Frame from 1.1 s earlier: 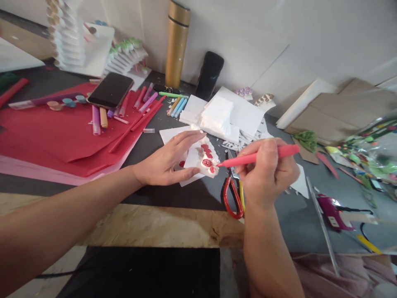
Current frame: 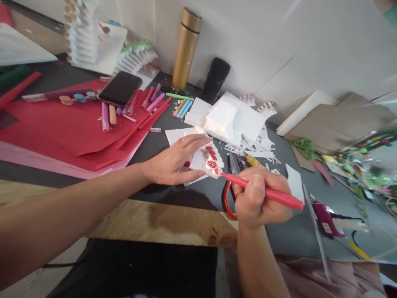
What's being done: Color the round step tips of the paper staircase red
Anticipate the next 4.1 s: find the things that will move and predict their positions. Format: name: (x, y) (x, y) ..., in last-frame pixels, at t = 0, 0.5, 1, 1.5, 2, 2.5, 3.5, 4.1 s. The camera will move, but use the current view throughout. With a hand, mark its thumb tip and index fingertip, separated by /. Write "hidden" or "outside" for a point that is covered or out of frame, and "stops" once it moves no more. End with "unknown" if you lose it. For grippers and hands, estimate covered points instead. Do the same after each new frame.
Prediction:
red marker: (261, 190) (249, 186) (255, 189) (248, 188) (248, 191) (255, 197) (267, 200) (255, 201)
right hand: (256, 177)/(249, 181) (235, 173)/(234, 176) (238, 174)/(237, 177) (233, 174)/(232, 176) (234, 177)/(233, 178) (242, 181)/(239, 183) (261, 187)/(250, 186) (244, 190)/(241, 189)

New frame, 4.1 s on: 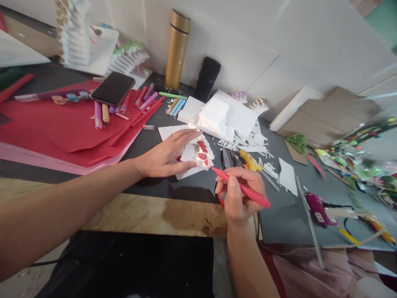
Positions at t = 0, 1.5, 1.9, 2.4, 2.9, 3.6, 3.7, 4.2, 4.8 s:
red marker: (241, 187) (229, 167) (247, 140) (222, 144) (215, 144) stops
left hand: (194, 168)/(205, 135) (184, 135)/(189, 133) (183, 132)/(189, 128) (186, 167)/(194, 129) (182, 167)/(196, 128) stops
right hand: (231, 178)/(228, 177) (221, 160)/(220, 153) (242, 128)/(228, 138) (222, 135)/(215, 144) (215, 136)/(212, 144) stops

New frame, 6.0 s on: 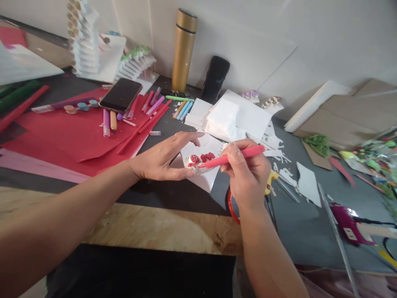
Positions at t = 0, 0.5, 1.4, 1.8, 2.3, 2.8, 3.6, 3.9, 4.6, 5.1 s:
red marker: (232, 158) (230, 157) (231, 156) (229, 156) (230, 157) (231, 158) (232, 158) (235, 158) (233, 159) (249, 142)
left hand: (191, 177)/(207, 136) (191, 176)/(207, 135) (191, 177)/(208, 135) (191, 176)/(208, 136) (191, 177)/(208, 135) (191, 176)/(207, 136) (191, 175)/(207, 136) (192, 175)/(207, 136) (190, 177)/(206, 136) (191, 157)/(202, 131)
right hand: (230, 147)/(225, 157) (228, 146)/(225, 155) (228, 146)/(225, 157) (228, 145)/(225, 155) (229, 146)/(225, 156) (229, 147)/(225, 157) (230, 147)/(225, 157) (235, 145)/(230, 157) (229, 151)/(226, 158) (249, 134)/(251, 145)

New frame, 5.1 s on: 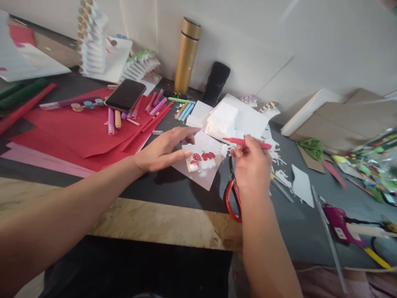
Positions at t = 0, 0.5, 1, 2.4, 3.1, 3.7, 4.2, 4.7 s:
red marker: (247, 142) (240, 142) (231, 140) (236, 152) (232, 155) stops
white paper staircase with red tips: (204, 157) (202, 158) (195, 160) (193, 141) (196, 142) stops
left hand: (193, 154)/(203, 131) (194, 134)/(194, 139) (193, 141)/(189, 138) (197, 169)/(201, 127) (195, 165)/(202, 133) stops
right hand: (247, 135)/(248, 146) (240, 135)/(238, 144) (234, 135)/(231, 143) (240, 145)/(234, 152) (230, 149)/(223, 153) (227, 150)/(220, 153) (231, 149)/(224, 151) (227, 149)/(222, 153)

